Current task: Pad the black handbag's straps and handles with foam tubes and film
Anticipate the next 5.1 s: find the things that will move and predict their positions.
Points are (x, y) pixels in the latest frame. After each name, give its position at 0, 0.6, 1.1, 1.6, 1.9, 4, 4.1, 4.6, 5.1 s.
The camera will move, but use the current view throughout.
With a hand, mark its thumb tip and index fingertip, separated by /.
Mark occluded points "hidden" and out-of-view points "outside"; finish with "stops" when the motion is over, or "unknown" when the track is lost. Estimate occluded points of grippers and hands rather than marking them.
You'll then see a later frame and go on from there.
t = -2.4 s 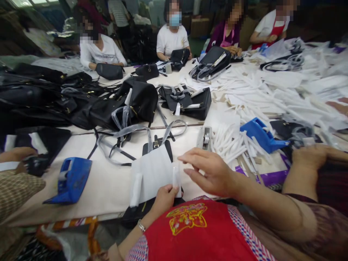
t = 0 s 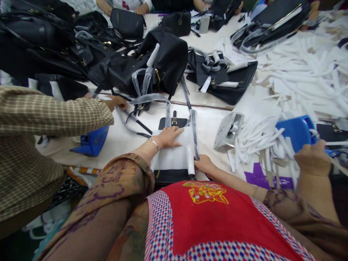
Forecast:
film-wrapped black strap: (195, 134) (192, 135) (192, 135) (225, 115) (246, 105) (214, 141) (218, 138) (209, 94) (186, 107)
left hand: (181, 145)/(183, 130) (179, 156)/(185, 141) (180, 159)/(183, 142) (187, 129)/(187, 130) (184, 131)/(182, 129) (180, 133)/(181, 134) (180, 133)/(181, 134) (196, 122)/(197, 123) (192, 115)/(191, 120)
right hand: (194, 162)/(194, 164) (191, 166)/(192, 168) (189, 169)/(192, 170) (229, 131)/(220, 137) (288, 123)/(262, 131) (263, 171)/(234, 162) (272, 163)/(236, 156) (209, 88)/(207, 84) (205, 128)/(201, 141)

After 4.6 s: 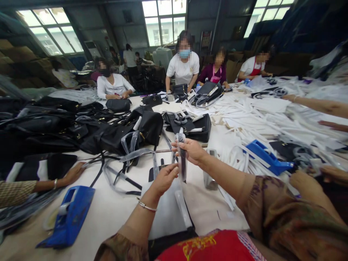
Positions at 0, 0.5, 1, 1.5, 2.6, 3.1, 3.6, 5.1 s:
film-wrapped black strap: (181, 145) (166, 158) (168, 159) (170, 160) (177, 168) (185, 172) (182, 175) (178, 177)
left hand: (177, 168)/(180, 168) (171, 165)/(173, 167) (174, 172)/(174, 175) (177, 173)/(175, 176) unknown
right hand: (177, 144)/(176, 142) (185, 173)/(186, 185) (185, 181)/(176, 178) (182, 181)/(177, 180) (176, 189)/(181, 194) (181, 193)/(187, 193) (183, 199)/(187, 198) (182, 208)/(186, 213)

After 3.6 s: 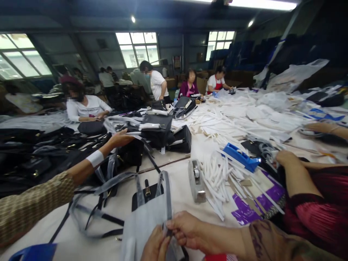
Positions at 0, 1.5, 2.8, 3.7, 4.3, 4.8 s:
film-wrapped black strap: (167, 197) (163, 200) (162, 205) (159, 211) (162, 219) (162, 214)
right hand: (169, 228)/(174, 225) (171, 239)/(176, 244) (170, 236)/(177, 242) (170, 241)/(177, 245) (172, 242)/(180, 245) (170, 239)/(178, 246)

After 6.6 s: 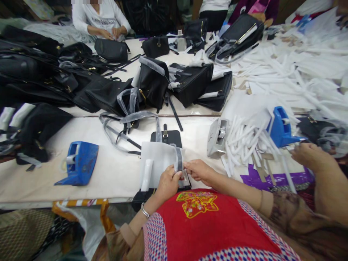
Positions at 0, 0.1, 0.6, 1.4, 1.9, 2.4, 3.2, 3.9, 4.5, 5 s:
black handbag with white foam sheet: (162, 165) (162, 165) (162, 165) (162, 165) (162, 165) (162, 165) (162, 165) (157, 182) (160, 191) (159, 207)
film-wrapped black strap: (179, 157) (180, 157) (174, 157) (174, 156) (171, 156) (169, 154) (169, 159) (162, 163) (165, 169) (169, 183)
white foam tube: hidden hidden hidden hidden hidden (184, 169) (184, 169) (184, 169) (184, 169) (190, 193)
left hand: (180, 172)/(184, 171) (181, 175)/(184, 175) (178, 170)/(181, 176) (180, 170)/(181, 174) (174, 158)/(170, 163) (172, 156)/(167, 161) (169, 162)/(166, 166) (163, 168)/(162, 172) (164, 178)/(163, 181) (170, 192)/(167, 195)
right hand: (183, 163)/(187, 173) (181, 162)/(183, 171) (179, 177)/(183, 181) (176, 164)/(182, 170) (172, 190)/(173, 189) unknown

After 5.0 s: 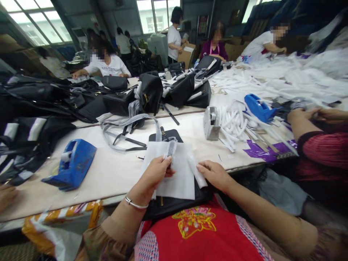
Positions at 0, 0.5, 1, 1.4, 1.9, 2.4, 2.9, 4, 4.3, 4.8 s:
film-wrapped black strap: (172, 148) (176, 152) (176, 154) (176, 155) (178, 154) (178, 151) (178, 151) (179, 156) stops
left hand: (174, 157)/(172, 163) (182, 170)/(182, 174) (182, 173)/(186, 178) (185, 177)/(190, 177) (190, 175)/(191, 175) (190, 175)/(193, 174) (190, 176)/(192, 172) (185, 178)/(188, 174) (184, 176)/(187, 173) (186, 172)/(189, 177)
right hand: (197, 166)/(197, 167) (195, 180)/(199, 184) (187, 171)/(191, 178) (188, 173)/(194, 181) (190, 176)/(196, 186) (192, 174)/(194, 175) (183, 168)/(186, 171) (188, 164)/(188, 171) (183, 166)/(184, 168) (181, 166)/(183, 168)

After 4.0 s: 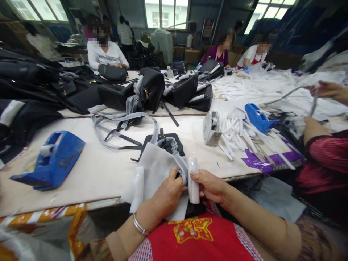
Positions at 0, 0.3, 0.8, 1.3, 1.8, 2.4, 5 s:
film-wrapped black strap: (179, 161) (178, 159) (177, 160) (179, 159) (177, 161) (178, 153) hidden
left hand: (183, 186)/(187, 182) (183, 184)/(187, 181) (186, 180)/(188, 186) (186, 181)/(188, 188) (190, 192)/(194, 190) (195, 184)/(193, 194) unknown
right hand: (190, 172)/(188, 179) (185, 174)/(184, 175) (182, 174)/(183, 175) (190, 182)/(191, 181) (190, 178)/(190, 180) (199, 168)/(197, 165) (249, 155)/(245, 161)

